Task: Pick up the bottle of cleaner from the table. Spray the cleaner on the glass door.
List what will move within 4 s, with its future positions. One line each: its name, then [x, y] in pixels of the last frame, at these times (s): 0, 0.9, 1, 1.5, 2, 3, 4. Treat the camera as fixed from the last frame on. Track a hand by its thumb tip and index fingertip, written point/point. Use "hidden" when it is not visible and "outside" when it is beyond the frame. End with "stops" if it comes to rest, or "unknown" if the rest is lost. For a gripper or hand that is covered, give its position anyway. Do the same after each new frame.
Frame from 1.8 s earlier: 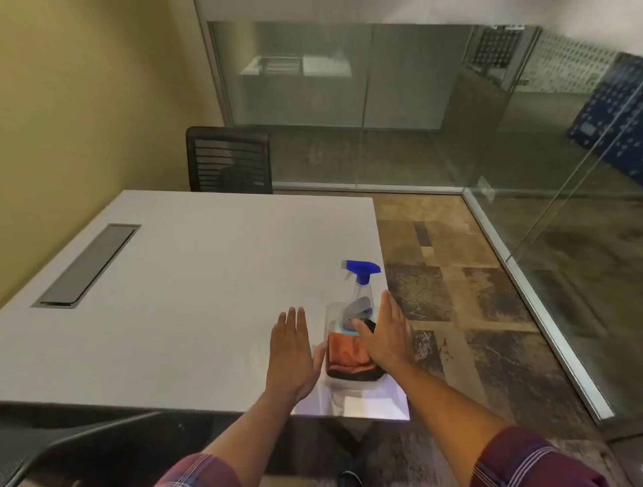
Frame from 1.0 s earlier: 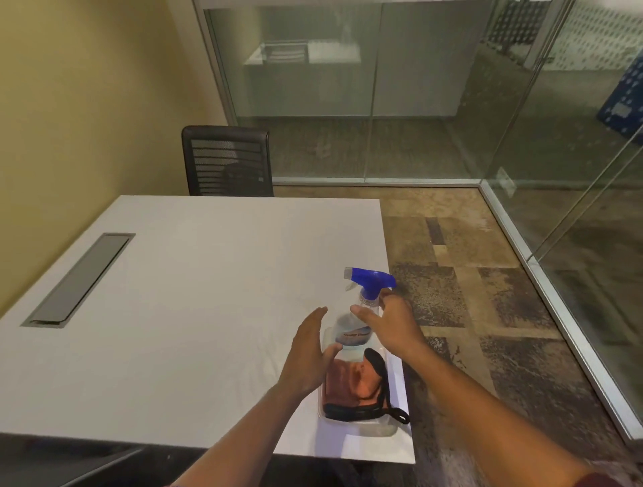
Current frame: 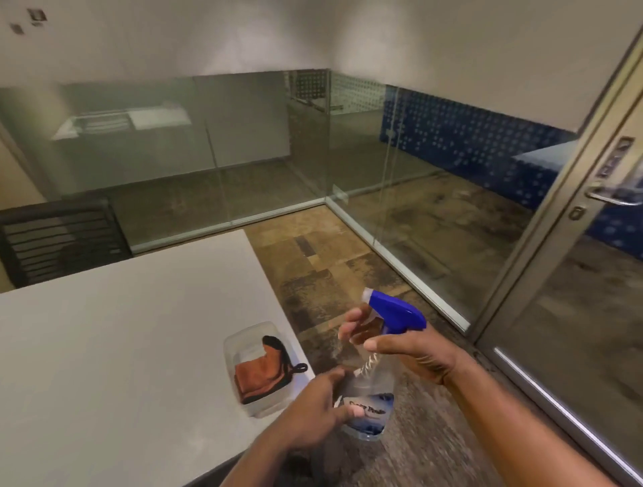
clear spray bottle with blue trigger head: [375, 377] outside outside outside outside outside outside
left hand: [363, 406]/[363, 373] outside/[634, 258] outside outside outside outside outside
right hand: [367, 346]/[352, 316] outside outside outside outside outside outside

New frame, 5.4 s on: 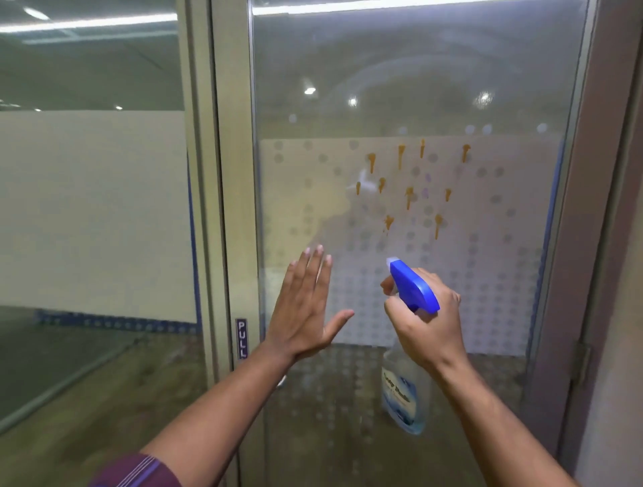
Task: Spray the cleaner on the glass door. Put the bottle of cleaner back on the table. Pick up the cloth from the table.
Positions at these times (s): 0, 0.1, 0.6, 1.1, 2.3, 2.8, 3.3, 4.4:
clear spray bottle with blue trigger head: [406, 362] [413, 380] outside outside hidden hidden hidden hidden
left hand: [349, 307]/[322, 257] [355, 341]/[327, 285] outside outside unknown
right hand: [395, 301]/[386, 298] [399, 316]/[389, 312] outside/[342, 478] unknown

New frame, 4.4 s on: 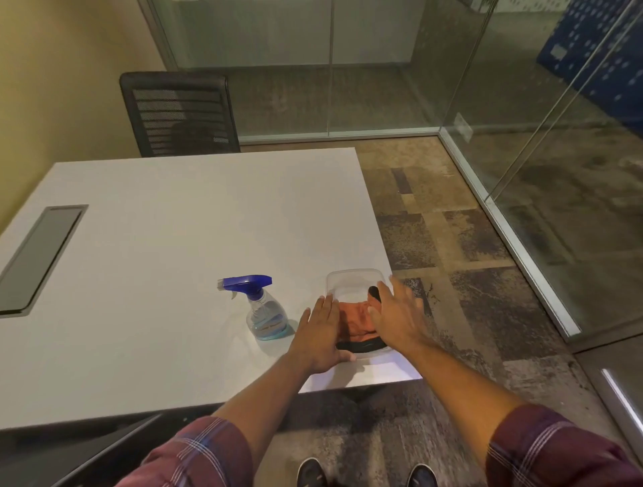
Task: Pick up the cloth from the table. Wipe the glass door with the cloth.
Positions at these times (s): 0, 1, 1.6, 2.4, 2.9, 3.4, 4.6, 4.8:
orange cloth with black trim: [360, 323] [379, 300] [541, 320] outside outside outside hidden hidden
left hand: [357, 353]/[337, 295] [383, 321]/[353, 266] [553, 328]/[554, 307] outside outside outside unknown
right hand: [370, 306]/[380, 282] [395, 285]/[393, 272] [604, 259]/[618, 259] outside outside outside unknown

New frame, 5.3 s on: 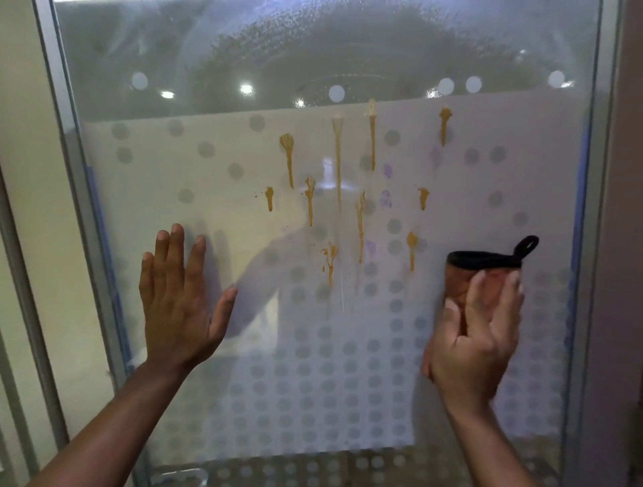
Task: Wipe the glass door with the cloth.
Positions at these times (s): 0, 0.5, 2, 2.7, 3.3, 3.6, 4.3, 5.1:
orange cloth with black trim: [479, 306] [334, 294] [318, 276] [392, 251] [237, 179] [220, 98] [308, 259] [483, 72]
left hand: [229, 284]/[191, 236] [230, 285]/[193, 238] [209, 243]/[171, 191] [209, 243]/[174, 192] [204, 247]/[172, 194] [203, 247]/[174, 193] [204, 251]/[174, 194] [231, 231]/[194, 177]
right hand: [455, 303]/[480, 273] [311, 295]/[317, 257] [316, 285]/[296, 251] [364, 248]/[388, 208] [228, 179]/[216, 134] [204, 105]/[201, 46] [308, 268]/[288, 234] [467, 52]/[490, 10]

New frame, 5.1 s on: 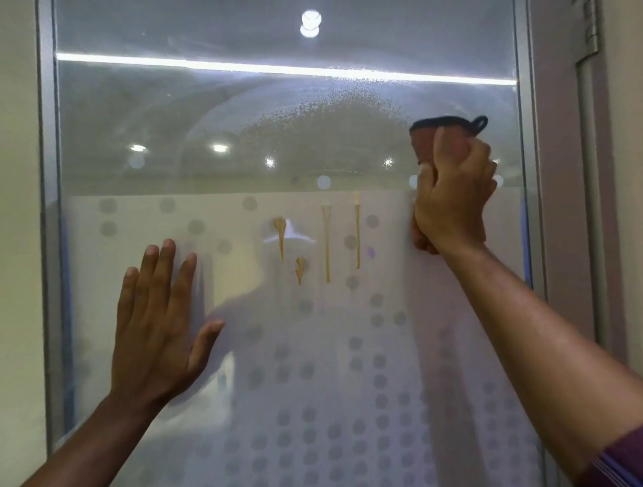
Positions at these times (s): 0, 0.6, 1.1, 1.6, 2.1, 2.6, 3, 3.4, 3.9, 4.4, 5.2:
orange cloth with black trim: [445, 176] [420, 284] [421, 168] [413, 315] [286, 352] [438, 269] [313, 316] [416, 273] [346, 299] [414, 222] [340, 281]
left hand: [221, 311]/[184, 254] [219, 312]/[185, 255] [220, 312]/[185, 254] [221, 312]/[185, 254] [217, 315]/[184, 256] [211, 298]/[181, 250] [205, 273]/[174, 221] stops
right hand: [432, 160]/[447, 132] [403, 289]/[406, 251] [409, 163]/[413, 122] [395, 318]/[402, 279] [282, 359]/[267, 322] [418, 262]/[441, 227] [297, 324]/[288, 289] [407, 274]/[412, 235] [327, 314]/[322, 272] [411, 224]/[405, 179] [343, 289]/[319, 268]

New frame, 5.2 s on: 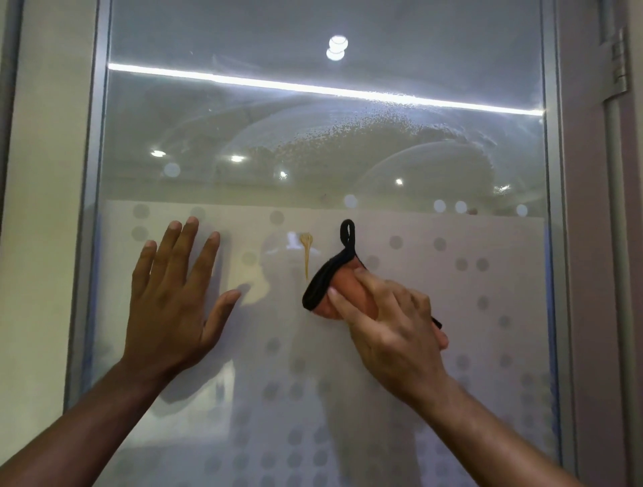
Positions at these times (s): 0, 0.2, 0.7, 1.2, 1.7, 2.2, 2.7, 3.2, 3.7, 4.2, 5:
orange cloth with black trim: [362, 301] [419, 228] [394, 234] [462, 255] [346, 183] [244, 309] [476, 222] [395, 195] [160, 216] [247, 223] [516, 278]
left hand: [232, 286]/[206, 233] [228, 272]/[200, 229] [207, 260]/[186, 212] [206, 261]/[186, 212] [206, 262]/[184, 208] [155, 256]/[134, 200] [166, 260]/[141, 208] [167, 269]/[142, 218] [122, 268]/[101, 209] [154, 272]/[126, 214] [163, 325]/[119, 267]
right hand: [363, 309]/[342, 286] [407, 228]/[403, 190] [381, 249]/[374, 208] [454, 247]/[473, 216] [327, 180]/[327, 142] [236, 320]/[211, 303] [467, 211]/[488, 178] [379, 188]/[394, 159] [131, 223]/[133, 188] [249, 238]/[232, 199] [503, 279]/[520, 246]

